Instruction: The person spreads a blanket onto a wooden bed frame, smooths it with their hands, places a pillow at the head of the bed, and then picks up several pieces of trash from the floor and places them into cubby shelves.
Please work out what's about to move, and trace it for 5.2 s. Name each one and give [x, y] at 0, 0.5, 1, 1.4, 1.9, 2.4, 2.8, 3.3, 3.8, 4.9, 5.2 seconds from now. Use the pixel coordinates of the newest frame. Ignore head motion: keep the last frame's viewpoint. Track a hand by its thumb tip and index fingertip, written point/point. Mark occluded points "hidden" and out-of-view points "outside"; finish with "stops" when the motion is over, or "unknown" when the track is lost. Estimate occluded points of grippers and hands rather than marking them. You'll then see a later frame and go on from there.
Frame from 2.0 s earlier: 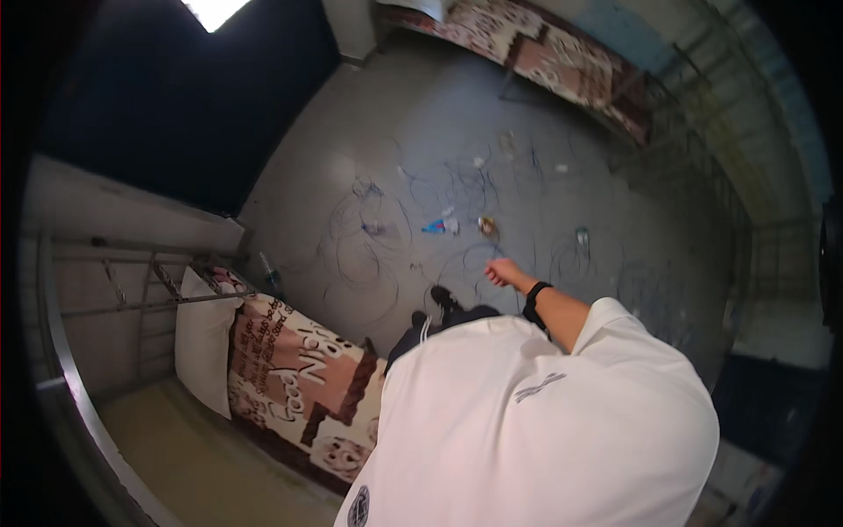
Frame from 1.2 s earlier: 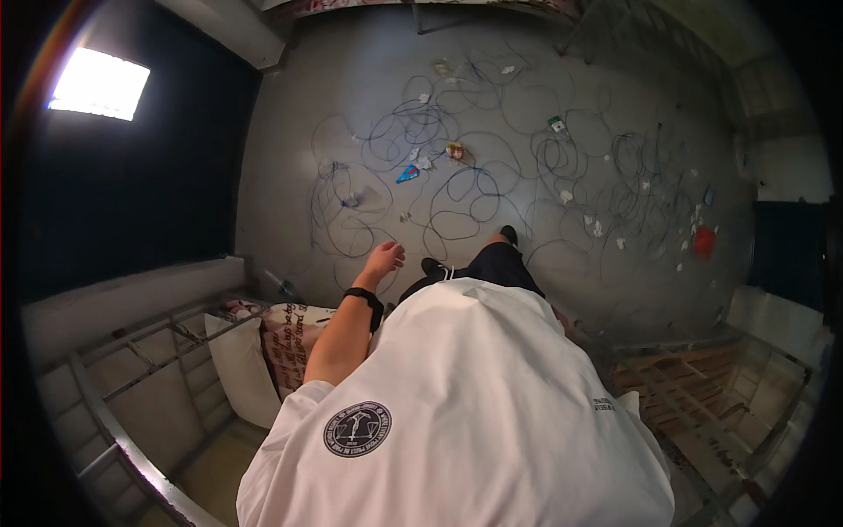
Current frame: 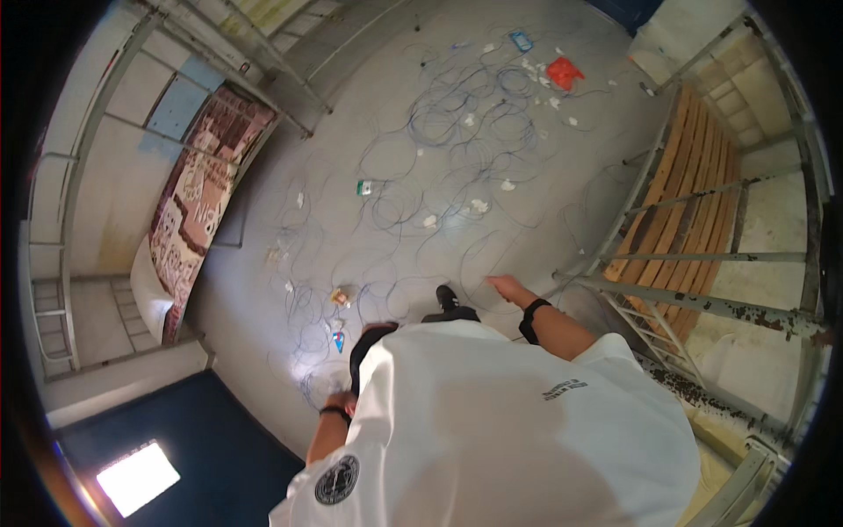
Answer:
left hand: [356, 403]/[351, 405] [330, 361]/[333, 355] [320, 289]/[320, 298] [311, 241]/[302, 245] [316, 166]/[310, 176] [315, 107]/[309, 115] [327, 82]/[318, 87] [388, 19]/[381, 16] [420, 0]/[415, 1] unknown
right hand: [487, 275]/[500, 287] [513, 305]/[522, 317] [450, 234]/[461, 245] [439, 231]/[444, 243] [444, 184]/[448, 194] [476, 118]/[482, 125] [466, 93]/[472, 95] [490, 48]/[483, 53] [503, 69]/[498, 71] [552, 32]/[546, 34] [543, 39]/[539, 45]

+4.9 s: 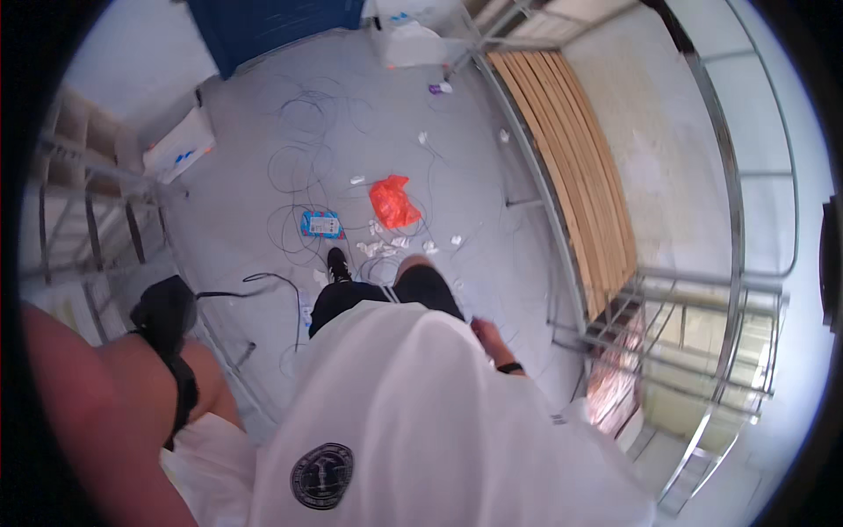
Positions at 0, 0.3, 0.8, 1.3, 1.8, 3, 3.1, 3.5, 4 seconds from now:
red plastic bag: [393, 203] [393, 203] [393, 203] [393, 203] [393, 203] [450, 224] [452, 226] [457, 283] [467, 278]
right hand: [472, 317]/[468, 325] [463, 322]/[459, 324] [470, 263]/[468, 271] [442, 228]/[443, 236] [424, 246]/[424, 247] [474, 221]/[469, 226] [478, 231]/[473, 232] [452, 313]/[457, 310] [486, 275]/[481, 275]

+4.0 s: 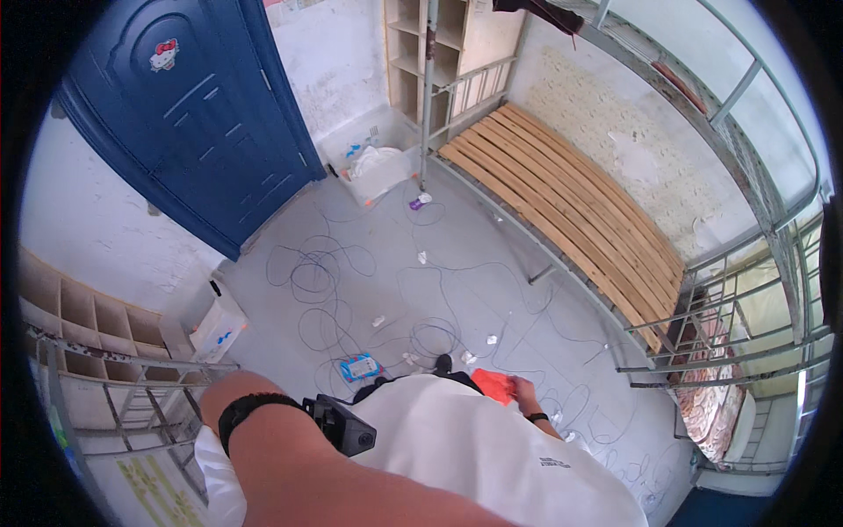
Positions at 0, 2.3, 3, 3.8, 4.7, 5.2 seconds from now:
red plastic bag: [493, 385] [478, 317] [471, 166] [367, 162] [480, 308] [569, 284]
right hand: [512, 375]/[507, 376] [489, 328]/[486, 333] [490, 186]/[489, 181] [403, 217]/[420, 211] [508, 327]/[506, 334] [570, 379]/[580, 369]

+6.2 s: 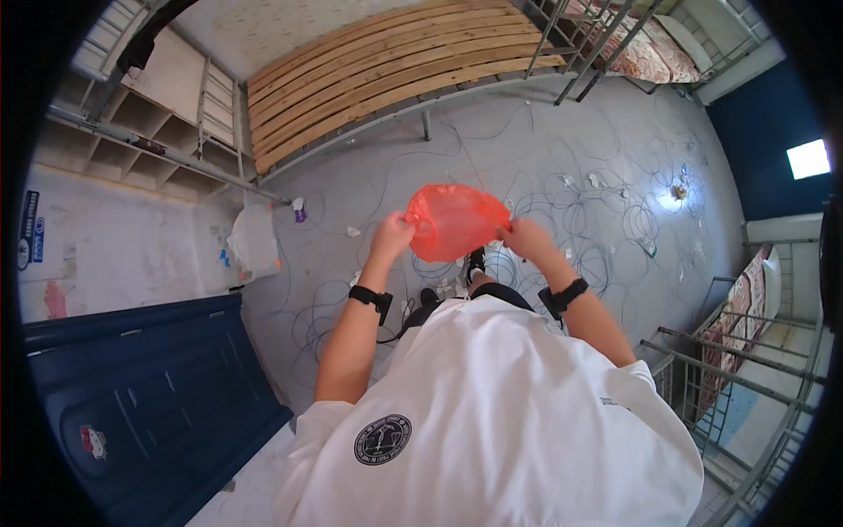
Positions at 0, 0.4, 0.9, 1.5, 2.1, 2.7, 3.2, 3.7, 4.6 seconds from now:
red plastic bag: [454, 221] [521, 181] [500, 132] [440, 48] outside hidden hidden outside outside
left hand: [414, 218]/[407, 213] [463, 178]/[448, 178] [470, 186]/[457, 177] [379, 63]/[379, 60] outside/[297, 3] unknown
right hand: [499, 223]/[509, 230] [523, 146]/[531, 160] [542, 122]/[542, 137] [523, 71]/[518, 61] outside unknown

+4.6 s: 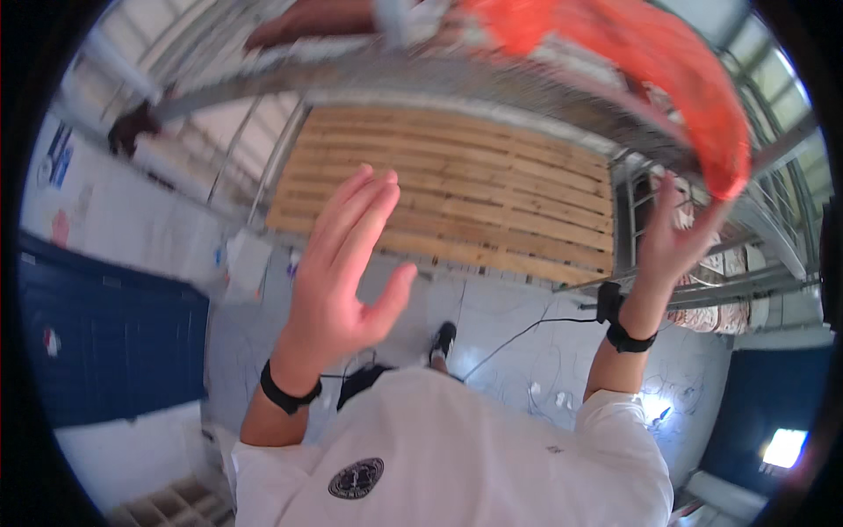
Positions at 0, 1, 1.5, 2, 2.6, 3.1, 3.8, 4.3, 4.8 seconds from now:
left hand: [400, 261]/[385, 187] [335, 478]/[347, 478] [307, 445]/[320, 445] [266, 401]/[273, 401] [283, 411]/[289, 412] [241, 386]/[248, 386] [239, 350]/[246, 351] [272, 341]/[277, 344] [284, 324]/[286, 326]
right hand: [671, 174]/[724, 166] [339, 377]/[341, 366] [405, 338]/[411, 339] [374, 276]/[379, 281] [363, 304]/[369, 311] [307, 292]/[314, 300] [296, 259]/[302, 265] [303, 267]/[309, 271] [324, 278]/[329, 280]

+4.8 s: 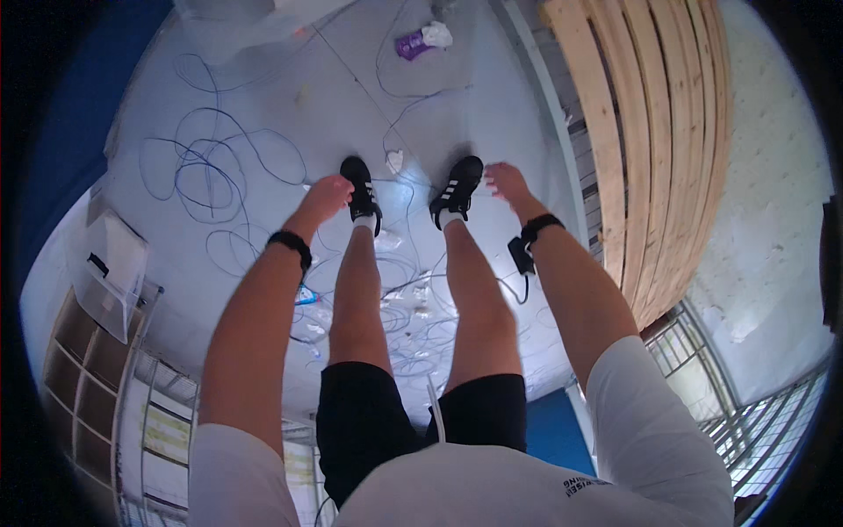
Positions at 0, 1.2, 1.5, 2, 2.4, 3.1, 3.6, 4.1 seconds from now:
crumpled white tissue: [436, 34] [436, 34] [420, 33] [415, 91] [401, 270] [290, 419] [287, 521] hidden
crumpled white tissue: hidden hidden [549, 114] [491, 177] [525, 199] [555, 334] [599, 447] [735, 390]
purple wrapper: [411, 46] [411, 46] [422, 48] [414, 81] [421, 92] stops
left hand: [349, 186]/[350, 190] [424, 69]/[431, 52] [422, 53]/[424, 35] [425, 127]/[422, 94] [401, 317]/[386, 279] [276, 401]/[273, 382] [300, 501]/[267, 456] unknown
right hand: [486, 165]/[484, 167] [548, 123]/[558, 124] [536, 122]/[546, 124] [490, 196]/[497, 183] [534, 216]/[534, 196] [584, 336]/[592, 296] [608, 387]/[610, 349] [701, 412]/[712, 387]

